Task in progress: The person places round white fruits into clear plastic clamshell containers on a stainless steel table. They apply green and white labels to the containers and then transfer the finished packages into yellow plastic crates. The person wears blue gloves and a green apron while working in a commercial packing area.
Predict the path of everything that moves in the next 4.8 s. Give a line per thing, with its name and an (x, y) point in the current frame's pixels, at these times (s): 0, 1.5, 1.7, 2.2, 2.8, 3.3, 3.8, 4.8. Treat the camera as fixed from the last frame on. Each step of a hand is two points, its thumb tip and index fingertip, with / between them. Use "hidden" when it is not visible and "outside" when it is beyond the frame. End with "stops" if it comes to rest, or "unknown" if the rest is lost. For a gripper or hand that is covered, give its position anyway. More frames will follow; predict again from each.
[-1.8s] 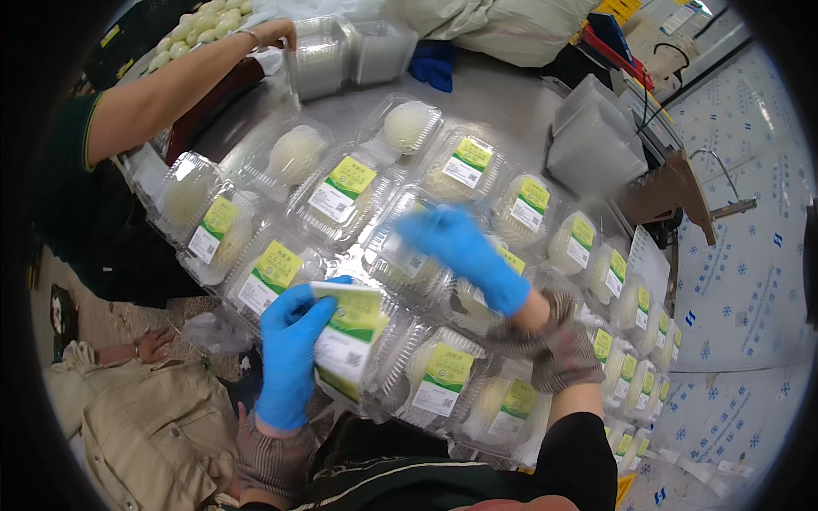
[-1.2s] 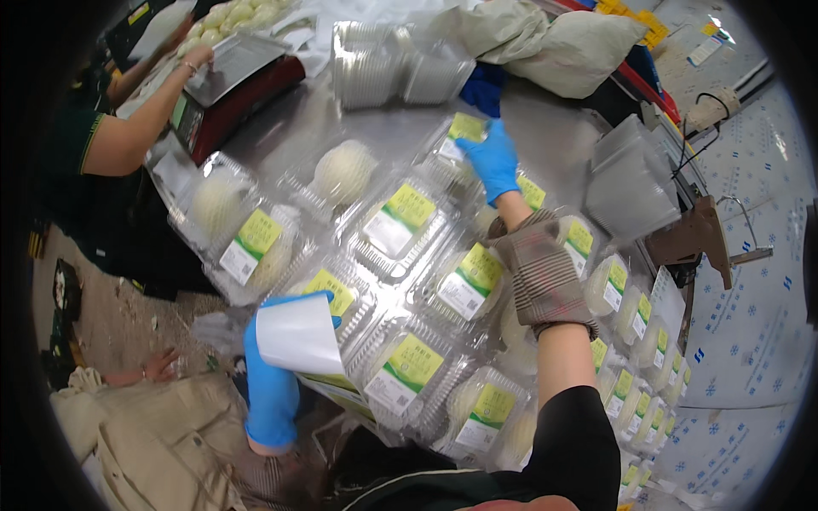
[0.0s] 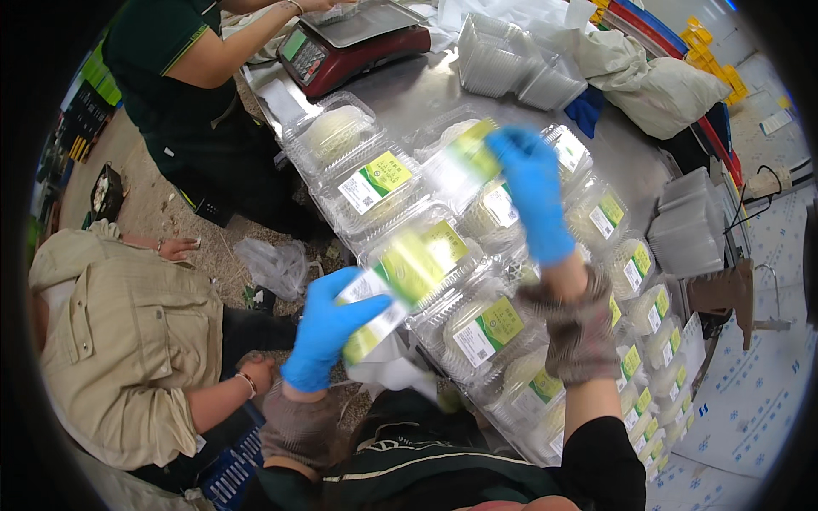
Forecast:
strip of green and white labels: (387, 304) (367, 375) (413, 426) hidden hidden hidden hidden hidden
green and white product label: (460, 160) (472, 137) stops
nearly used-up sticker sheet: (691, 342) (691, 342) (691, 342) (690, 343) (714, 340) (611, 509) (595, 503) (523, 494)
left hand: (381, 290)/(377, 280) (337, 331)/(339, 320) (384, 377)/(380, 382) (442, 392)/(442, 381) (415, 400)/(413, 388) (621, 493)/(629, 483) (617, 485)/(615, 477) outside/(574, 509)
right hand: (474, 152)/(478, 149) (374, 373)/(375, 347) (469, 430)/(466, 413) (688, 347)/(688, 350) (714, 360)/(715, 358) outside/(629, 510) (623, 510)/(633, 506) (620, 501)/(635, 494)

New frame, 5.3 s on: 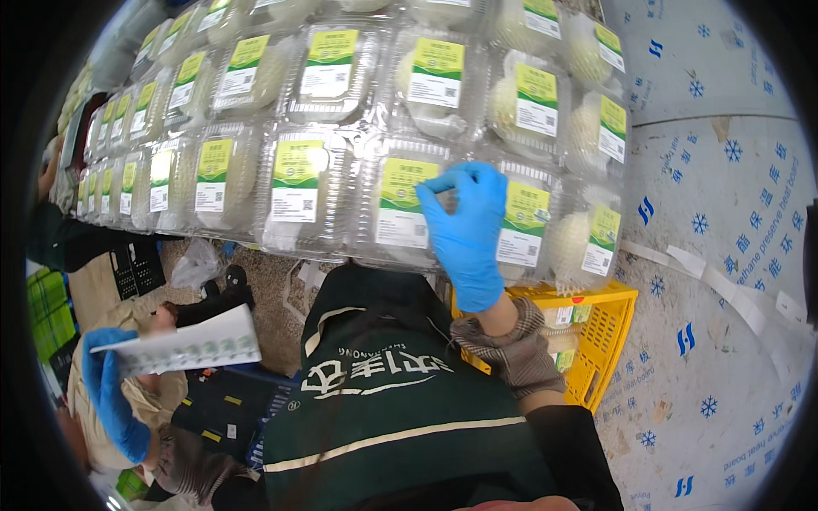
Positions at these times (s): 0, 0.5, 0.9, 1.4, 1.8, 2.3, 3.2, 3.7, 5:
nearly used-up sticker sheet: (185, 345) (262, 286) (230, 298) (197, 271) (169, 271) (125, 306) (121, 272) (111, 268) (77, 227)
left hand: (114, 371)/(108, 351) (258, 226)/(268, 226) (224, 259)/(235, 256) (152, 264)/(157, 257) (152, 271)/(126, 252) (134, 271)/(138, 265) (137, 255)/(137, 251) (113, 272)/(114, 271) (94, 205)/(101, 195)
right hand: (433, 191)/(444, 190) (272, 233)/(267, 209) (323, 168)/(333, 155) (245, 163)/(249, 147) (216, 230)/(219, 223) (157, 249)/(141, 243) (177, 161)/(170, 136) (118, 185)/(124, 182) (105, 195)/(108, 193)

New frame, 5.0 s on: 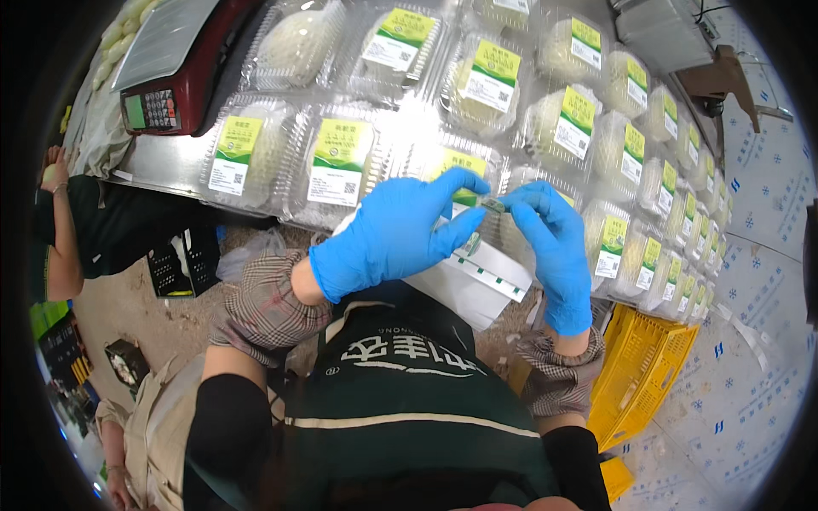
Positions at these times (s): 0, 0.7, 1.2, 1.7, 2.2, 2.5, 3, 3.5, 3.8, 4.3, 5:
nearly used-up sticker sheet: (460, 271) (416, 276) (400, 222) (380, 224) (351, 190) (351, 190) (351, 190) (351, 190) (307, 191) (247, 273) (247, 278)
left hand: (468, 223)/(469, 206) (426, 236)/(441, 216) (423, 108)/(431, 100) (404, 89)/(416, 78) (623, 206)/(641, 190) (657, 185)/(661, 140) (534, 57)/(520, 64) (391, 137)/(395, 137) (283, 97)/(281, 67) (225, 200)/(223, 187) (193, 224)/(197, 220)
right hand: (508, 219)/(504, 215) (501, 214)/(503, 181) (579, 182)/(575, 165) (483, 182)/(493, 166) (570, 104)/(605, 61) (561, 67)/(592, 22) (548, 85)/(535, 39) (460, 76)/(455, 76) (400, 89)/(413, 88) (380, 218)/(378, 190) (369, 171)/(382, 132)

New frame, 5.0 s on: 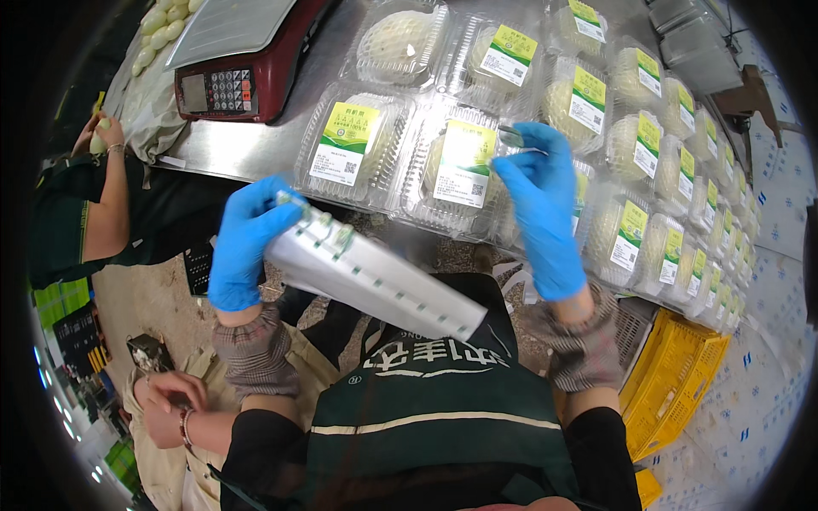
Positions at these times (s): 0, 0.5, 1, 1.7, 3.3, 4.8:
nearly used-up sticker sheet: (364, 271) (293, 297) (426, 197) (545, 189) (501, 290) hidden
left hand: (295, 210)/(297, 207) (213, 254)/(218, 247) (392, 134)/(391, 136) (506, 112)/(510, 114) (455, 217)/(456, 206) (566, 385)/(565, 379)
right hand: (497, 171)/(511, 136) (380, 117)/(392, 102) (528, 69)/(536, 69) (545, 157)/(540, 130) (699, 184)/(703, 187) (457, 503)/(443, 506)

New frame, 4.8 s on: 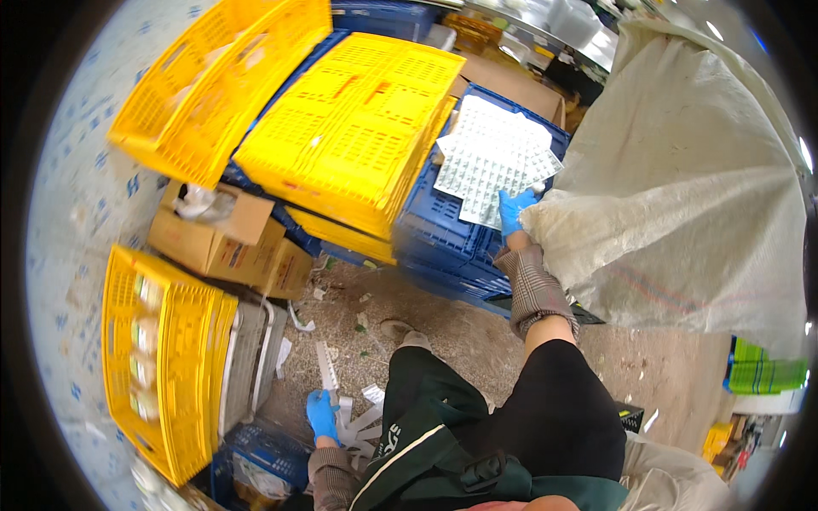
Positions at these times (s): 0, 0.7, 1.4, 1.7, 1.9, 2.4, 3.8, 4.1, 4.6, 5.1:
full sheet of small green stickers: (498, 181) (476, 184) (499, 154) (512, 157) (491, 216) (448, 268) outside outside outside outside
bunch of spare sticker sheets: (492, 160) (484, 164) (479, 153) (476, 144) (483, 141) (500, 133) hidden hidden hidden hidden
left hand: (321, 391)/(321, 391) (416, 253)/(416, 246) (451, 172)/(448, 167) (449, 150)/(456, 151) (458, 140)/(463, 140) (439, 161)/(438, 157) outside outside outside outside
right hand: (499, 195)/(521, 195) (498, 197)/(502, 206) (525, 185)/(509, 186) (506, 183)/(494, 181) (499, 244)/(495, 241) (484, 289)/(481, 282) outside outside outside outside

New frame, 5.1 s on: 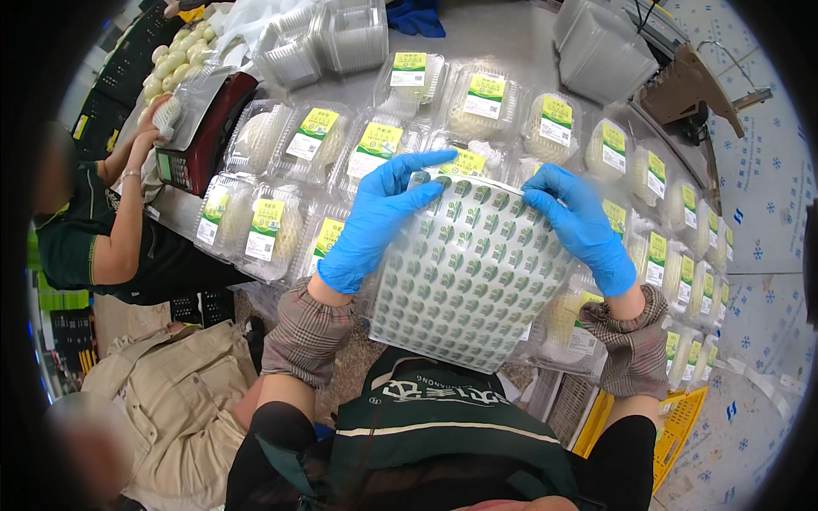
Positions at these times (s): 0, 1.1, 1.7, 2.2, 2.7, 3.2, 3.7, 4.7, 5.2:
full sheet of small green stickers: (467, 272) (432, 253) (419, 240) (451, 253) (510, 276) (534, 298) (542, 290) (569, 302) (564, 299)
left hand: (436, 184)/(444, 175) (379, 146)/(411, 150) (361, 173)/(371, 162) (414, 171)/(425, 162) (491, 189)/(500, 180) (520, 219)/(526, 210) (528, 212)/(535, 202) (578, 242)/(587, 233) (584, 242)/(580, 236)
right hand: (529, 197)/(528, 196) (437, 132)/(429, 115) (450, 58)/(447, 32) (553, 104)/(559, 89) (617, 146)/(623, 153) (614, 142)/(617, 142) (607, 219)/(600, 210) (632, 269)/(634, 262) (624, 263)/(626, 254)

